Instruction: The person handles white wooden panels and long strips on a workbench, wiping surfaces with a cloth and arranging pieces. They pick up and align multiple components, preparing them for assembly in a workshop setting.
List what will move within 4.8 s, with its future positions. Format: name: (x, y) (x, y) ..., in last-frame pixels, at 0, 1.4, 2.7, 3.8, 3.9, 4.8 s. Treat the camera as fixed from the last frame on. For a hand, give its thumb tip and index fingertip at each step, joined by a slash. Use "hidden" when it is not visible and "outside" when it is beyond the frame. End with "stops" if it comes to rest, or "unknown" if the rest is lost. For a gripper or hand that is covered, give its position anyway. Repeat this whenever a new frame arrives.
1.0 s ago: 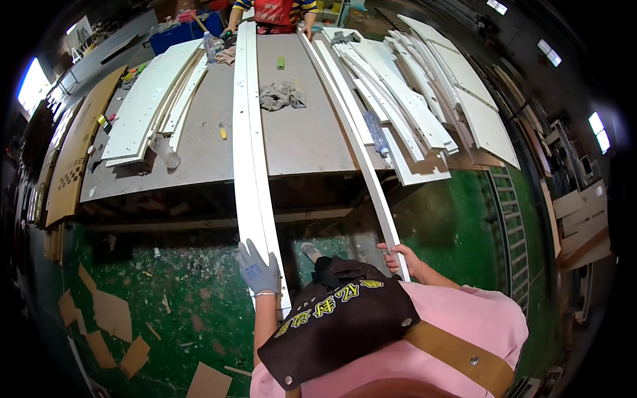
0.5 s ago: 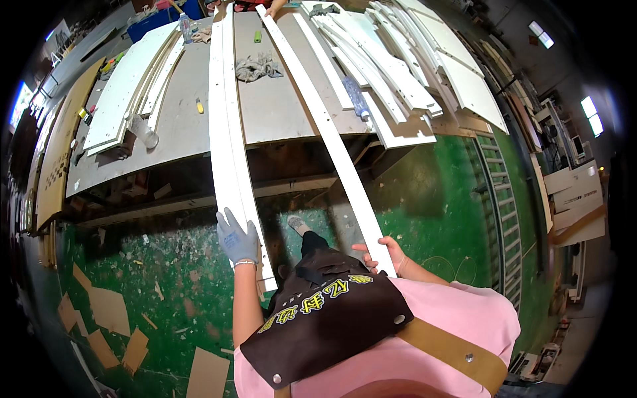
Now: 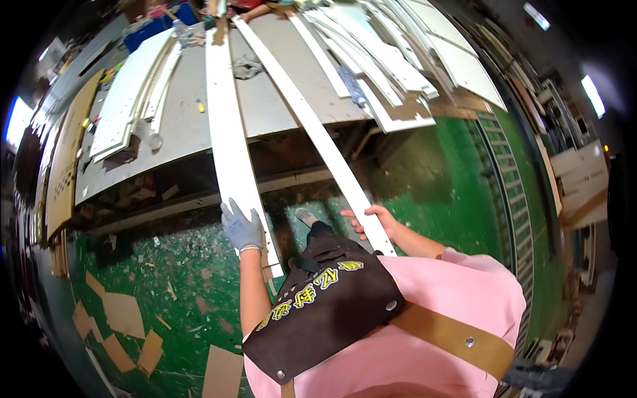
long white wooden strip: (312, 124) (288, 115) (234, 114) (220, 55) (220, 53) (226, 48)
stack of white wooden strips: (228, 134) (224, 135) (222, 124) (219, 89) (219, 89) (225, 103)
left hand: (252, 210)/(228, 199) (257, 208)/(233, 197) (254, 208)/(232, 200) (229, 124)/(217, 117) (225, 111)/(214, 105) (243, 127)/(220, 123)
right hand: (370, 211)/(344, 215) (371, 206)/(354, 210) (260, 183)/(263, 184) (232, 113)/(244, 103) (229, 102)/(239, 90) (227, 66)/(236, 70)

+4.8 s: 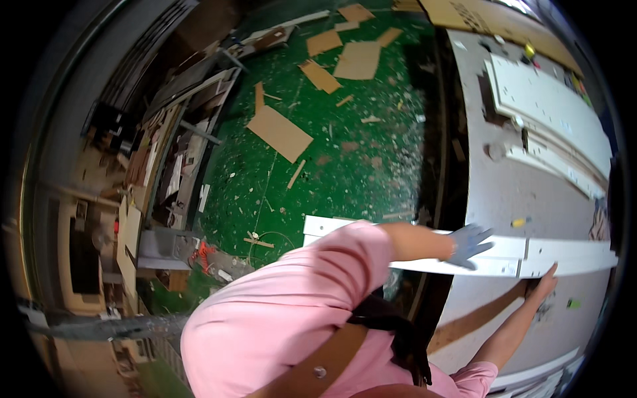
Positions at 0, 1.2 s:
long white wooden strip: (572, 266) (554, 257)
stack of white wooden strips: (508, 255) (462, 241)
left hand: (472, 268)/(491, 241) (393, 230)/(398, 229)
right hand: (555, 261)/(549, 270) (398, 246)/(398, 243)

